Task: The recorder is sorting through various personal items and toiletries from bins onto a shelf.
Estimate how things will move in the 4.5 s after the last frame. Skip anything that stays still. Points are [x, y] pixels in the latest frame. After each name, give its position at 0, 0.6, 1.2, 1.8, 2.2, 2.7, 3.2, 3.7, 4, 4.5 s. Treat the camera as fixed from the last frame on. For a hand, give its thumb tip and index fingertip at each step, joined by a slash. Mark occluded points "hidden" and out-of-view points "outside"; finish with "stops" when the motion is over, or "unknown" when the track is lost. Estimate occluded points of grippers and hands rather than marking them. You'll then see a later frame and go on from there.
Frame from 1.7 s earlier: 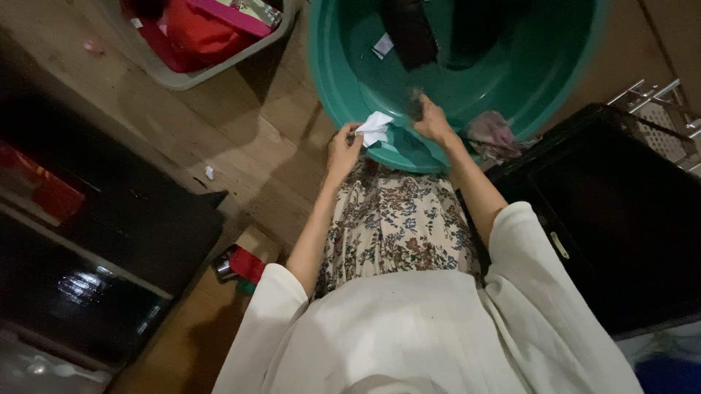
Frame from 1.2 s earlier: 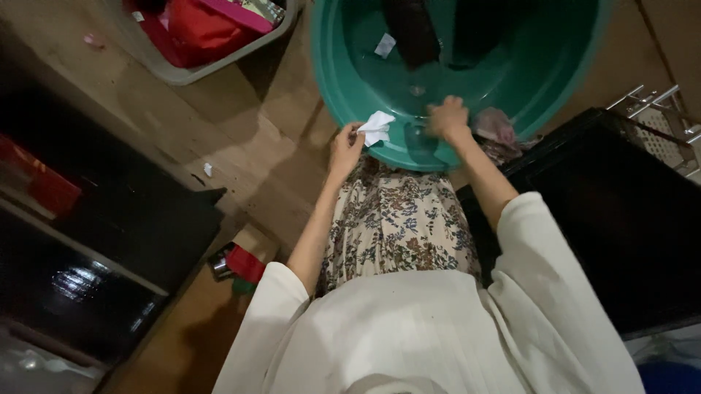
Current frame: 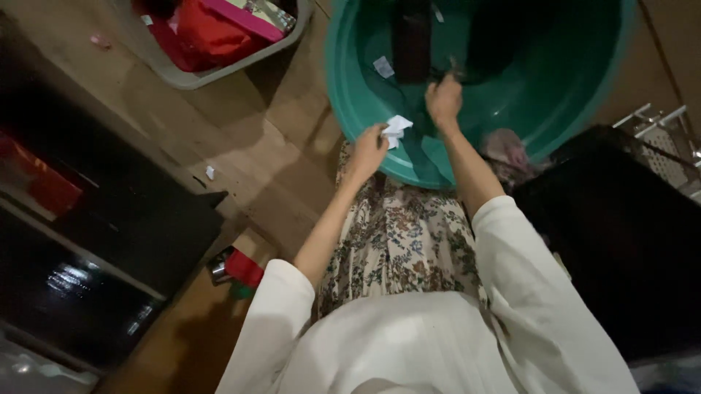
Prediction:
crumpled white paper: [396, 129] [404, 98] [420, 114] stops
dark maroon phone case: [412, 44] [412, 44] [412, 44] [383, 66] [402, 70] stops
small white sachet: [383, 67] [383, 67] [386, 87] [368, 80] [376, 91] [379, 95] [388, 106] stops
left hand: [387, 132]/[387, 121] [390, 98]/[384, 77] [381, 82]/[380, 74] [382, 81]/[374, 80] [374, 89]/[373, 81] [375, 93]/[376, 81] [424, 166]/[435, 154] [399, 270]/[412, 265] [426, 355]/[435, 353] outside
right hand: [432, 80]/[445, 68] [430, 93]/[441, 84] [439, 101]/[436, 95] [403, 74]/[414, 68] [445, 32]/[450, 30] [479, 58]/[485, 53] [456, 145]/[430, 143] [426, 265]/[418, 256] [424, 325]/[424, 323] outside

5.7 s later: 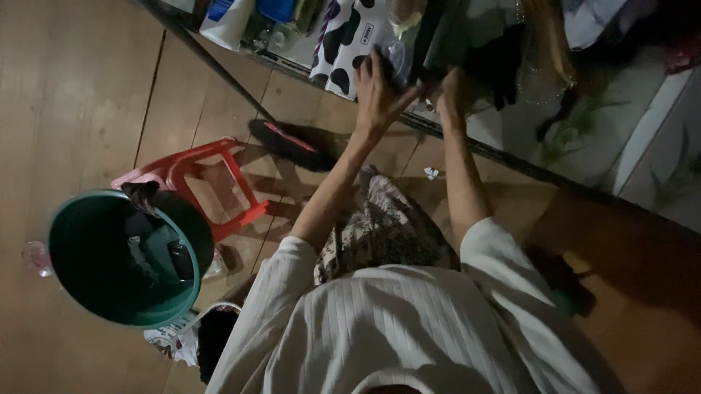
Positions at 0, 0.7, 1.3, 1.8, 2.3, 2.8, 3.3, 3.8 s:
navy box with gold logo: [427, 44] [406, 38] [460, 64] [308, 143] [259, 183] [279, 185] [261, 185] [253, 201]
clear plastic case with brown round pieces: [402, 38] [382, 40] [420, 31] [414, 42] stops
left hand: [419, 89]/[373, 44] [389, 90]/[370, 53] [414, 77]/[391, 29] [279, 133]/[309, 123] [233, 177]/[237, 142] [282, 189]/[266, 164] [280, 219]/[242, 168] [294, 219]/[254, 172]
right hand: [446, 57]/[445, 56] [422, 75]/[427, 87] [472, 92]/[464, 90] [365, 142]/[382, 148] [267, 204]/[265, 161] [288, 209]/[278, 177] [295, 211]/[285, 175] [276, 212]/[265, 191]

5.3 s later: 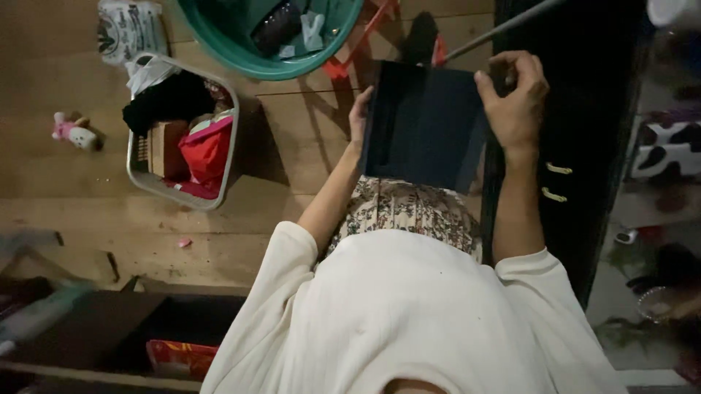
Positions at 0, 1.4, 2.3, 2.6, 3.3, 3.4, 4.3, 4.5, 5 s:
navy box with gold logo: [423, 126] [407, 105] [633, 238] [621, 238] outside outside hidden hidden hidden
clear plastic case with brown round pieces: [677, 195] [677, 195] [677, 195] [677, 203] [699, 203] [696, 216] hidden hidden hidden
left hand: [365, 91]/[381, 83] [365, 64]/[416, 58] [608, 214]/[598, 211] [640, 201]/[627, 202] [690, 193]/[689, 204] [684, 205]/[677, 216] [619, 204]/[612, 193] [542, 159]/[536, 149] [349, 109]/[349, 103]
right hand: [473, 78]/[488, 65] [391, 103]/[433, 62] [640, 253]/[632, 241] [638, 258]/[629, 247] [680, 227]/[666, 218] outside/[684, 227] [652, 210]/[664, 204] [576, 156]/[579, 152] [353, 101]/[352, 90]

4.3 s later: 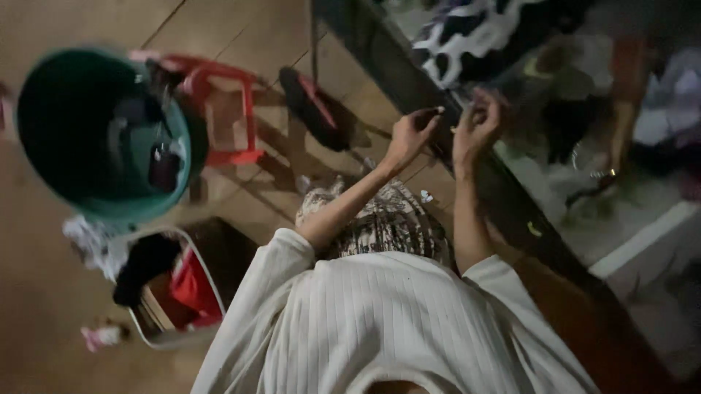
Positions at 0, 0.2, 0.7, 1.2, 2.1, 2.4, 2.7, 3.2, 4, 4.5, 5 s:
dark maroon phone case: [163, 167] [163, 167] [163, 167] [163, 167] [163, 167] [163, 166] [158, 180] [163, 193] [153, 183] [159, 204] [158, 203]
black pouch with wrist strap: [140, 111] [140, 111] [140, 111] [140, 111] [140, 111] [140, 111] [140, 111] [144, 104] [119, 168] [140, 190] [145, 193]
left hand: [439, 118]/[435, 111] [347, 131]/[348, 125] [198, 196]/[202, 190] [143, 212]/[149, 207] [163, 192]/[171, 191] [163, 178]/[172, 186] [126, 173]/[137, 179] [130, 184]/[150, 186] [121, 164]/[131, 176] [131, 187]/[142, 196] [140, 189]/[153, 188]
right hand: [473, 101]/[477, 90] [365, 111]/[364, 107] [187, 191]/[180, 185] [139, 188]/[136, 181] [188, 158]/[189, 152] [170, 173]/[162, 164] [142, 167]/[147, 170] [155, 119]/[140, 84] [123, 171]/[121, 153] [205, 141]/[206, 141] [121, 135]/[128, 138]

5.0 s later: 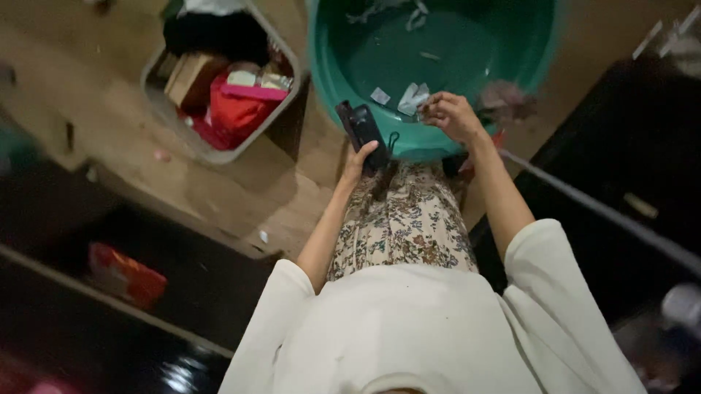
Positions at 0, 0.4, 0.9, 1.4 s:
dark maroon phone case: [349, 126] [396, 178] [435, 226] [393, 220]
black pouch with wrist strap: [368, 137] [404, 189] [432, 233] [398, 229]
left hand: [375, 142]/[369, 125] [407, 211]/[405, 173] [433, 253]/[435, 229] [405, 250]/[400, 215]
right hand: [433, 101]/[429, 104] [430, 217]/[426, 205] [461, 277]/[460, 255] [424, 238]/[421, 225]

